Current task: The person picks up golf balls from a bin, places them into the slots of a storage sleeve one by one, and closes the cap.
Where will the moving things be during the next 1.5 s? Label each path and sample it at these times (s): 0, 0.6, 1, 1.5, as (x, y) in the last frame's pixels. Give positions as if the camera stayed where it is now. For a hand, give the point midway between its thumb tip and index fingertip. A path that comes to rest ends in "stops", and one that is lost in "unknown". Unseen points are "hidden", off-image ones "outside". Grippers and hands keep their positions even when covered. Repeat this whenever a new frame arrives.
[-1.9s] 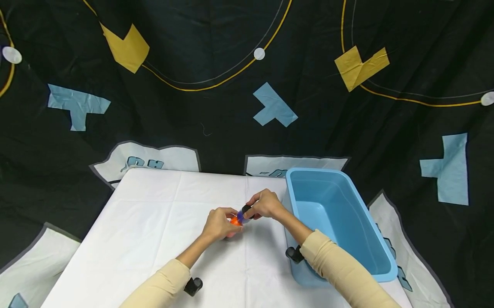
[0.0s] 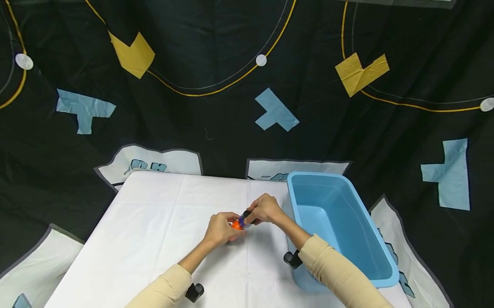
clear golf ball sleeve with black cap: (239, 223) (238, 224) (225, 220) (200, 205)
left hand: (245, 227) (242, 228) (228, 218) (202, 201)
right hand: (247, 218) (247, 218) (258, 209) (269, 205)

